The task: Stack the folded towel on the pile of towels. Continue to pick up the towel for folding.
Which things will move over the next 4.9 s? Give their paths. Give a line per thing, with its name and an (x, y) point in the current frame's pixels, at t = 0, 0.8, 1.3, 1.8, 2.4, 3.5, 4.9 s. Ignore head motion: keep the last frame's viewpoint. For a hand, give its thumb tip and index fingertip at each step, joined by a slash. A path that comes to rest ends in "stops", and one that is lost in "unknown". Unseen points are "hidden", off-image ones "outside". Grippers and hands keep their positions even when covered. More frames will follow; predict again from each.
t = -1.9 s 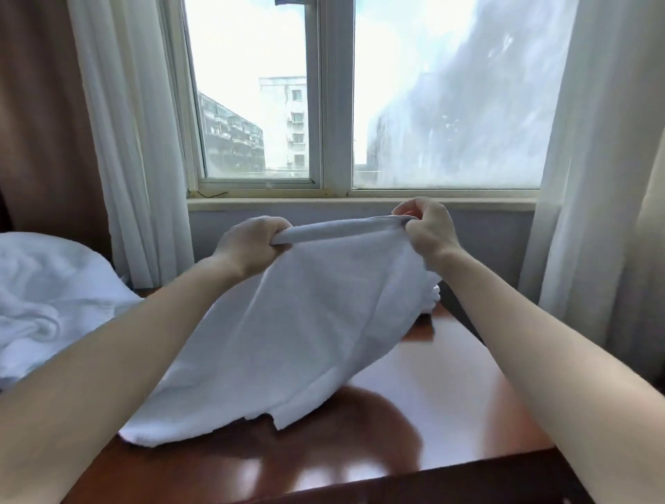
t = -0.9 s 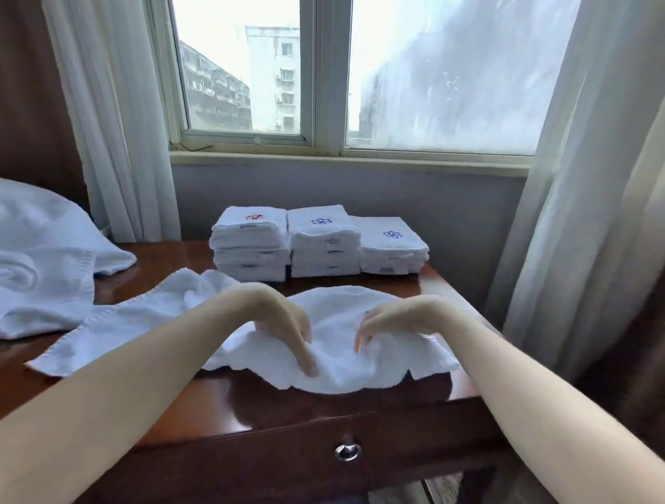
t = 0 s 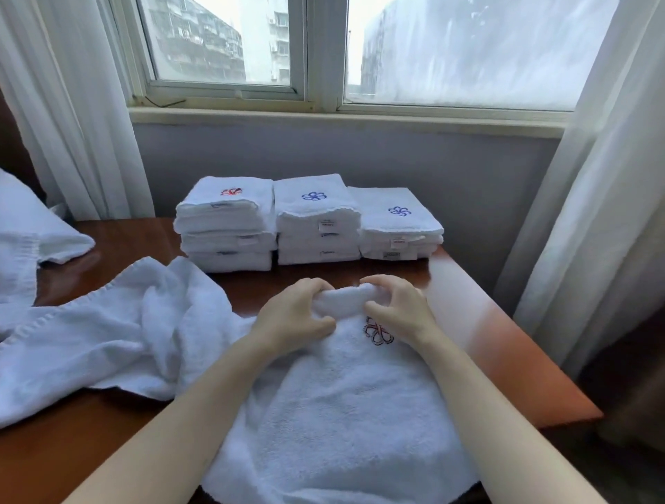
white towel with red flower emblem: (281, 379) (289, 384) (284, 375) (294, 371) (329, 359) (325, 387) (342, 364)
left hand: (329, 323)/(335, 300) (317, 294)/(321, 280) (322, 273)/(313, 293) (322, 212)/(328, 213) (294, 215)/(297, 218) (331, 302)/(331, 299) (393, 308)/(388, 305)
right hand: (365, 303)/(358, 286) (357, 287)/(353, 294) (343, 270)/(353, 282) (352, 245)/(352, 234) (458, 210)/(437, 209) (481, 289)/(459, 292) (426, 305)/(413, 283)

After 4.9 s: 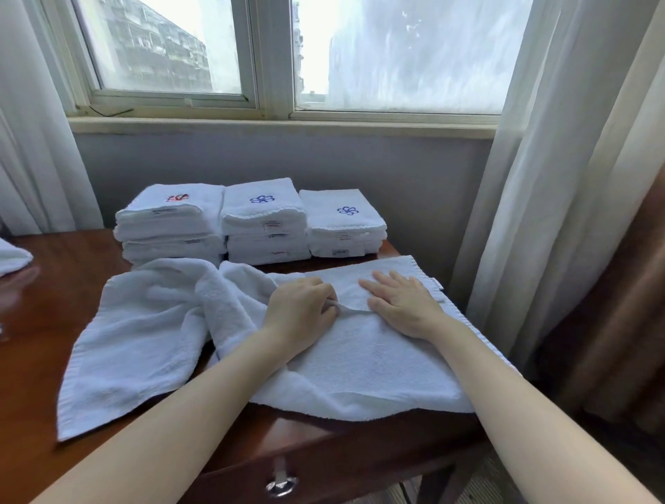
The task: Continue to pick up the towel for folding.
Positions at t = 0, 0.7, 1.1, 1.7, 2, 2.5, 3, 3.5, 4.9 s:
white towel with red flower emblem: (291, 358) (254, 329) (241, 323) (218, 345) (240, 349) (241, 344) (244, 353) (246, 359) (237, 357)
left hand: (336, 300)/(334, 298) (152, 288)/(157, 271) (115, 349)/(103, 329) outside/(0, 234) (29, 293)/(31, 297) (149, 301)/(164, 284) (145, 308)/(147, 303) (169, 305)/(145, 317) (88, 373)/(77, 363)
right hand: (371, 296)/(359, 277) (195, 264)/(198, 246) (202, 279)/(195, 266) (162, 291)/(134, 300) (118, 292)/(96, 302) (201, 267)/(209, 283) (220, 303)/(214, 304) (217, 273)/(230, 285) (194, 322)/(195, 318)

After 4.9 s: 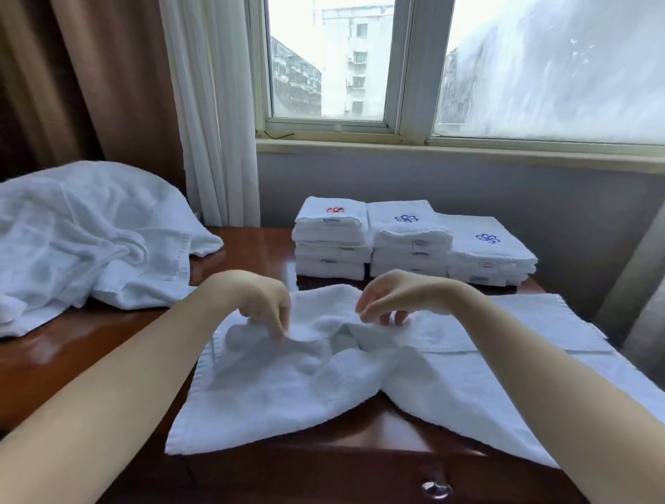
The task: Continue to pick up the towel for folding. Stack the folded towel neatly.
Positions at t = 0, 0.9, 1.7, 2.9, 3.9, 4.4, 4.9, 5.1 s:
white towel with red flower emblem: (395, 358) (356, 358) (336, 351) (320, 336) (353, 363) (345, 353) (338, 353) (338, 352)
left hand: (281, 342)/(272, 332) (238, 308)/(239, 310) (198, 290)/(171, 285) (138, 179)/(154, 166) (255, 319)/(250, 294) (234, 308)/(247, 295) (208, 293)/(218, 290) (199, 286)/(207, 287)
right hand: (364, 319)/(361, 316) (292, 301)/(280, 292) (268, 293)/(262, 282) (274, 233)/(265, 226) (305, 325)/(310, 296) (310, 315)/(305, 297) (323, 297)/(312, 292) (321, 296)/(312, 291)

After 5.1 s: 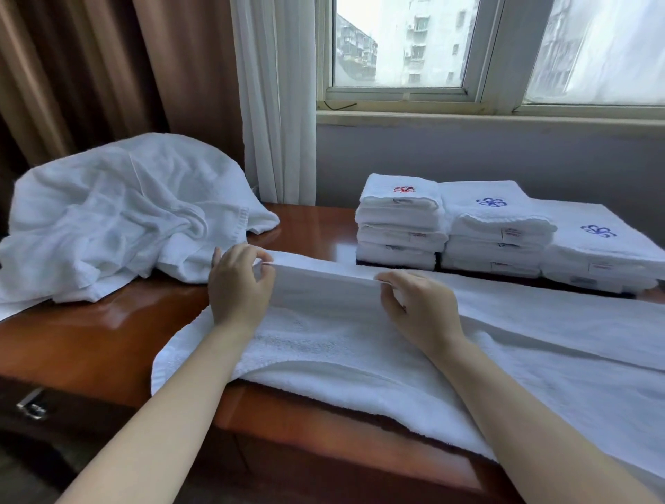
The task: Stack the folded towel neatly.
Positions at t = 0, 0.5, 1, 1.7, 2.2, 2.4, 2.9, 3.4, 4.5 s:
white towel with red flower emblem: (405, 353) (413, 358) (437, 350) (457, 356) (460, 356) (464, 366) (486, 385) (470, 383) (400, 322)
left hand: (258, 266)/(265, 267) (269, 264)/(276, 273) (416, 292)/(414, 278) (437, 324)/(436, 294) (364, 349)/(358, 307) (328, 379)/(330, 336) (221, 346)/(238, 348) (188, 314)/(203, 325) (243, 263)/(262, 240)
right hand: (389, 288)/(379, 281) (373, 297)/(371, 303) (484, 305)/(470, 290) (497, 329)/(508, 296) (390, 352)/(382, 318) (347, 373)/(348, 371) (353, 382)/(373, 389) (367, 331)/(379, 344) (365, 277)/(369, 278)

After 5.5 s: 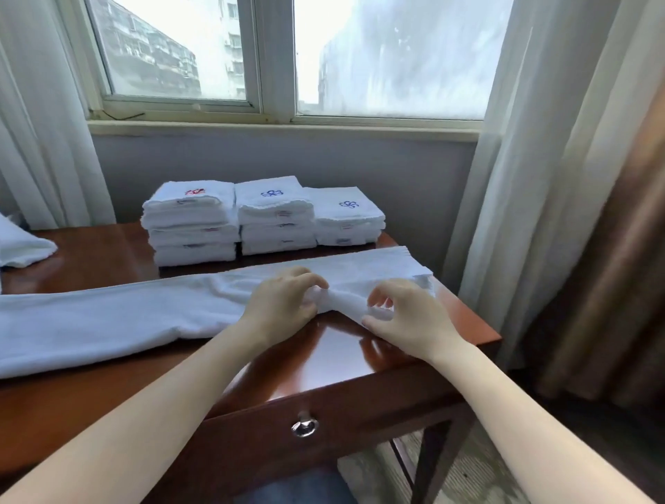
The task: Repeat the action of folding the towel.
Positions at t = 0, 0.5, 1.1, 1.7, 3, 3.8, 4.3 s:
white towel with red flower emblem: (197, 312) (210, 311) (227, 295) (246, 297) (243, 305) (236, 309) (235, 310)
left hand: (313, 301)/(327, 287) (349, 270)/(330, 283) (339, 236)/(319, 257) (344, 252)/(334, 259) (93, 313)/(99, 296) outside outside
right hand: (365, 316)/(370, 306) (376, 330)/(389, 316) (435, 239)/(428, 243) (424, 245)/(421, 257) (122, 311)/(118, 296) (98, 333)/(109, 302) (97, 334)/(109, 303)

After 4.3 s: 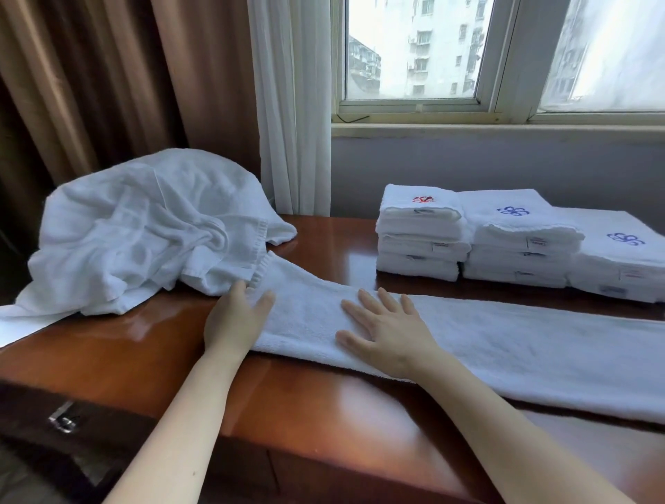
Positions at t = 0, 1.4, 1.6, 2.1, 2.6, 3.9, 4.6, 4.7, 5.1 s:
white towel with red flower emblem: (468, 348) (607, 362) (614, 365) (600, 361) (507, 350) (450, 347) (457, 338) (434, 336) (380, 330)
left hand: (271, 291)/(253, 301) (475, 326)/(454, 293) (493, 346)/(452, 293) (478, 328)/(462, 296) (401, 324)/(391, 291) (650, 384)/(641, 341) (503, 241)/(499, 236) (446, 258)/(457, 232) (321, 301)/(327, 271)
right hand: (341, 332)/(343, 300) (517, 310)/(513, 300) (521, 312)/(538, 277) (497, 329)/(497, 300) (417, 320)/(424, 294) outside (507, 282)/(551, 201) (465, 279)/(499, 199) (382, 298)/(385, 273)

